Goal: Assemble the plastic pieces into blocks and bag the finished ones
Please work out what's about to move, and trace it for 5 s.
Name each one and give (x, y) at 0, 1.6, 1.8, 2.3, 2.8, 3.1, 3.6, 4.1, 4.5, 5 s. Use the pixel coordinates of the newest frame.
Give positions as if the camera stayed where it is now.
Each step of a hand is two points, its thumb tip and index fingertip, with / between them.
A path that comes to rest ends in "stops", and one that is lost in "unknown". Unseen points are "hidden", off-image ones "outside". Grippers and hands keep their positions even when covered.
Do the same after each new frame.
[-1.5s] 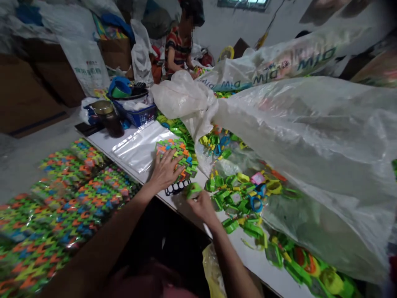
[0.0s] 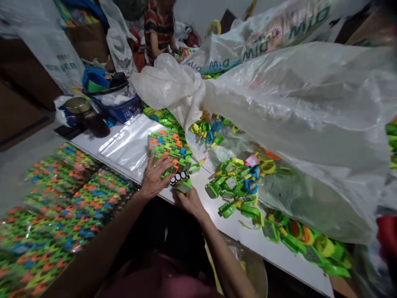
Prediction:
pink plastic piece: (251, 161) (194, 185) (187, 180) (180, 177) (181, 178) (181, 178) (181, 178) (181, 178) (181, 178) hidden
yellow plastic piece: hidden hidden hidden hidden hidden hidden (214, 161) (194, 181) (191, 182) (188, 181)
left hand: (172, 173)/(175, 163) (182, 174)/(184, 166) (186, 181)/(184, 167) (181, 178)/(182, 173) (178, 160)/(178, 149) (217, 152)/(214, 145) (219, 161)/(220, 152) (186, 185)/(188, 172) (189, 182)/(190, 170) (189, 184)/(194, 172)
right hand: (182, 187)/(179, 185) (179, 187)/(177, 186) (180, 186)/(177, 182) (181, 187)/(176, 183) (230, 149)/(225, 150) (242, 160)/(238, 160) (216, 169)/(215, 164) (181, 184)/(180, 184) (182, 185)/(178, 180) (182, 185)/(180, 175)

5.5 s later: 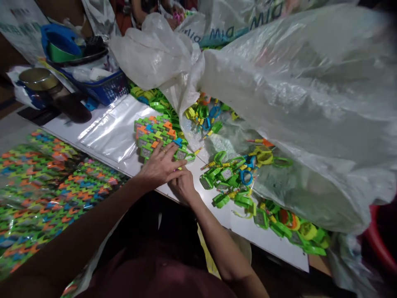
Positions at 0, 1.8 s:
green plastic piece: (190, 156) (188, 176)
right hand: (173, 176)/(169, 167) (181, 183)/(178, 178)

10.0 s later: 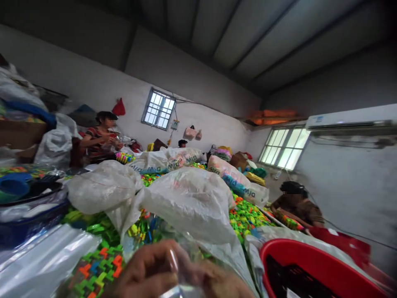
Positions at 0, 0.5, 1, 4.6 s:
clear plastic bag: hidden (145, 268) (173, 275) (183, 297)

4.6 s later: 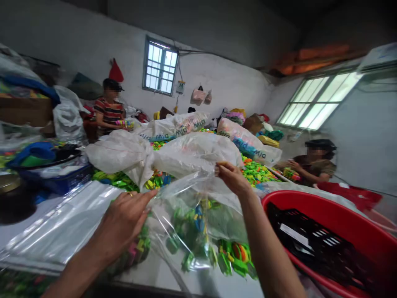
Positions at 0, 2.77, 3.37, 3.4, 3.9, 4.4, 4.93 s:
multicoloured block of plastic pieces: (131, 251) outside outside outside outside (128, 291) outside
clear plastic bag: (189, 223) (129, 247) (132, 246) (132, 246) (134, 244) (127, 245) (129, 265)
right hand: (221, 164)/(217, 164) (151, 246)/(147, 245) (154, 246)/(152, 244) unknown

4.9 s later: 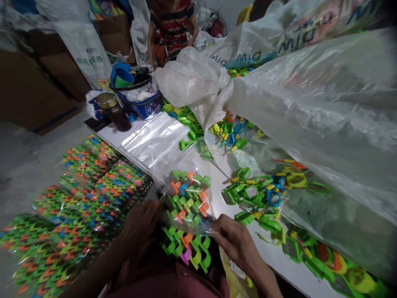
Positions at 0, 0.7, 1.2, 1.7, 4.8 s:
multicoloured block of plastic pieces: (188, 219) (190, 198) (191, 181) (188, 156) (168, 175)
clear plastic bag: (188, 195) (190, 183) (192, 174) (187, 141) (165, 163)
pink plastic piece: (186, 256) (195, 203) (200, 168) (192, 146) (171, 160)

